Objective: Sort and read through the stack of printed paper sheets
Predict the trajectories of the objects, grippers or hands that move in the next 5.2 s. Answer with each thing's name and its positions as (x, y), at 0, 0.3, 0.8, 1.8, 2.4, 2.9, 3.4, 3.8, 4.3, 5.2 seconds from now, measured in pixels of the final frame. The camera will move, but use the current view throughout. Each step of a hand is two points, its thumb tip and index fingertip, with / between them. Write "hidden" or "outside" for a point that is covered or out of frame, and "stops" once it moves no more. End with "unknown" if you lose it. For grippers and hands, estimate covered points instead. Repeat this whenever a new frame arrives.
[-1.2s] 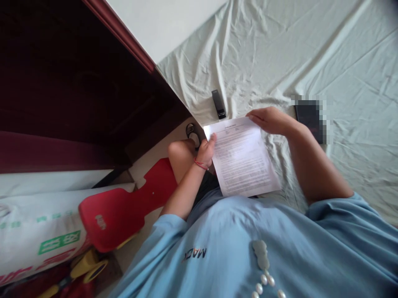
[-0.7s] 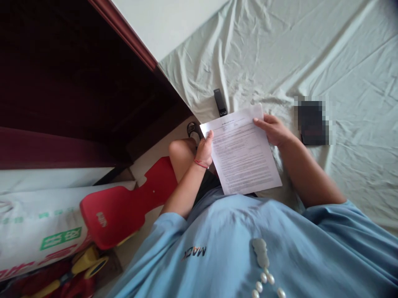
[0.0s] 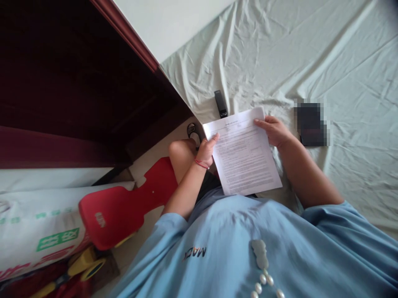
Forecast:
stack of printed white paper sheets: (242, 152) (243, 153) (244, 157) (247, 159) (248, 159) (248, 159) (250, 159) stops
left hand: (221, 134)/(222, 133) (225, 141)/(223, 136) (229, 147)/(226, 140) (233, 142)/(231, 140) (235, 143)/(232, 143) (237, 142)/(232, 142) (239, 140)/(233, 143) (237, 134)/(233, 142) stops
right hand: (252, 121)/(252, 126) (256, 124)/(252, 128) (254, 116)/(246, 111) (222, 129)/(217, 126) (223, 128)/(213, 122) (225, 128)/(215, 123) (226, 126)/(217, 127) (230, 119)/(222, 122) (230, 122)/(223, 124) (231, 125)/(223, 125)

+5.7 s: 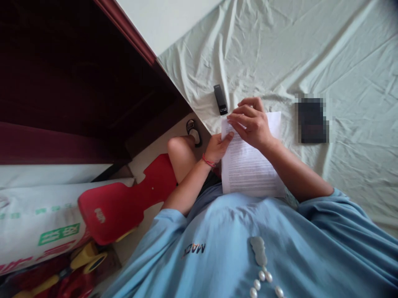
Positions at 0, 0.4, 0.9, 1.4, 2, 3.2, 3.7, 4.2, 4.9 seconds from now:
left hand: (234, 131)/(234, 142) (234, 131)/(232, 142) (234, 131)/(232, 143) (234, 132)/(230, 144) (235, 132)/(230, 145) (226, 131)/(229, 136) (230, 132)/(231, 137) (228, 131)/(230, 139) (227, 129)/(226, 140)

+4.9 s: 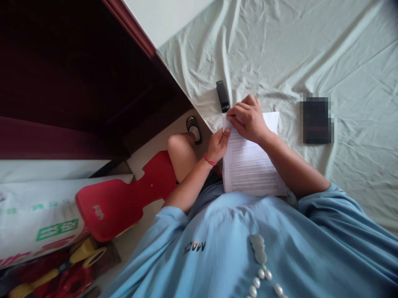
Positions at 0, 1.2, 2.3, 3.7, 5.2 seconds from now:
stack of printed white paper sheets: (252, 154) (254, 152) (250, 157) (251, 139) (240, 153)
left hand: (230, 128)/(228, 139) (229, 133)/(233, 142) (228, 147)/(235, 154) (231, 132)/(236, 142) (218, 149)/(220, 160)
right hand: (228, 117)/(225, 118) (241, 104)/(239, 111) (241, 114)/(239, 119) (227, 84)/(223, 87) (271, 135)/(270, 135)

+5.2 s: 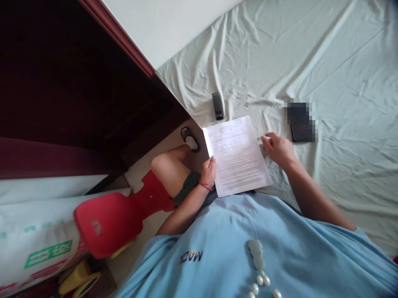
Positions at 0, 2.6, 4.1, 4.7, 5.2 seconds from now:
stack of printed white paper sheets: (236, 156) (243, 152) stops
left hand: (215, 153)/(218, 164) (185, 213)/(195, 205) (194, 201)/(201, 193) (192, 201)/(201, 193) (191, 203)/(199, 196)
right hand: (262, 137)/(262, 137) (263, 142)/(265, 149) stops

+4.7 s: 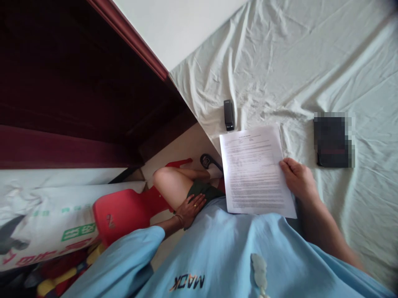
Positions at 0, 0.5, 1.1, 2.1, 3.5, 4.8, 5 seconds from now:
left hand: (196, 208)/(206, 201) (195, 211)/(205, 203) (199, 206)/(206, 200) (225, 162)/(230, 161) (219, 160)/(224, 163) (219, 160)/(220, 168) (219, 162)/(220, 170)

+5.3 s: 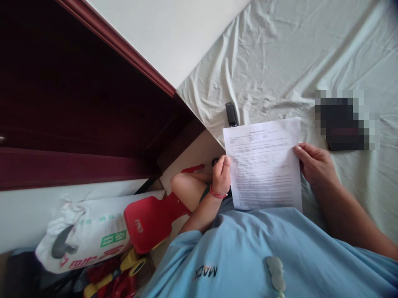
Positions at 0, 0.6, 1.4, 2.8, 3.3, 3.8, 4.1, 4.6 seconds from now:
stack of printed white paper sheets: (264, 166) (267, 165) (267, 167) (272, 170) (262, 162) (259, 163) (263, 162) (264, 167)
left hand: (228, 157)/(229, 168) (236, 161)/(234, 167) (239, 163)/(233, 165) (243, 162)/(238, 170) (234, 156)/(227, 162) (233, 157)/(228, 162) (236, 160)/(232, 164) (238, 166)/(234, 169)

